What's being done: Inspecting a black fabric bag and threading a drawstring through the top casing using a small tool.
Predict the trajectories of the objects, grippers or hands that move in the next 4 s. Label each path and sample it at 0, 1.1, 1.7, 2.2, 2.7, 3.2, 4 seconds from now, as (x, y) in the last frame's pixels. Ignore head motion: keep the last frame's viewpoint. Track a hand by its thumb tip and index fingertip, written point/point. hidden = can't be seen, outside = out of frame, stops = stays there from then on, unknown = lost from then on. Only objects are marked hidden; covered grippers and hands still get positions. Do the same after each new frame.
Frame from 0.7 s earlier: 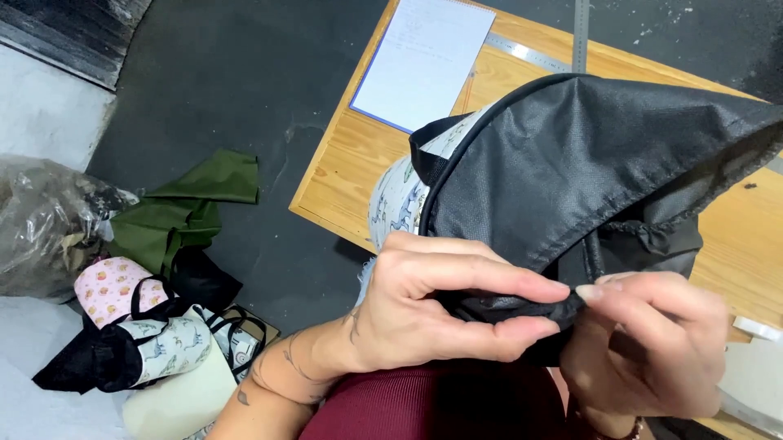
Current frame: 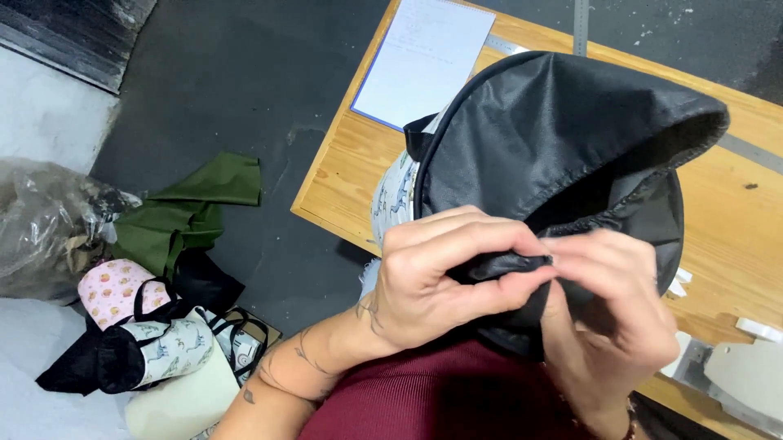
black fabric bag with printed sides: (551, 189) (553, 196) (552, 196) (548, 192) (534, 193) (536, 198) (544, 203)
left hand: (546, 276)/(534, 248) (523, 293)/(533, 282) (518, 284)/(540, 282) (505, 285)/(498, 274) (505, 309)/(500, 287) (507, 314)/(494, 281) (511, 349)/(503, 297)
right hand: (548, 260)/(550, 261) (556, 293)/(559, 289) (560, 302)/(561, 288) (531, 300)/(534, 273) (535, 284)/(543, 282) (539, 291)/(564, 298) (527, 338)/(553, 315)

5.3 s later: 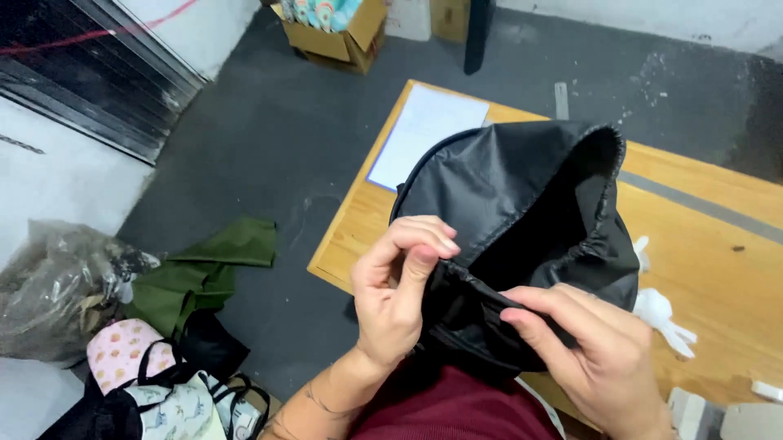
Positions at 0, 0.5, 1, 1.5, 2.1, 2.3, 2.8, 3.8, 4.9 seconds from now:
black fabric bag with printed sides: (520, 242) (479, 244) (495, 243) (475, 243) (510, 244) (485, 241) (474, 229) (483, 253) (547, 256)
black drawstring cord: hidden (364, 312) hidden hidden (378, 347) (375, 334) (367, 316) (273, 194) (371, 212)
left hand: (427, 246)/(448, 258) (319, 208)/(338, 220) (327, 238)/(358, 249) (315, 203)/(340, 221) (353, 229)/(380, 245) (323, 206)/(348, 223) (392, 249)/(351, 217) (265, 191)/(257, 215) (378, 245)/(386, 227)
right hand: (511, 321)/(507, 300) (530, 286)/(549, 294) (436, 281)/(450, 275) (473, 286)/(493, 296) (419, 289)/(442, 298) (444, 286)/(462, 295) (462, 270)/(468, 265) (599, 256)/(618, 256) (710, 197)/(714, 237)

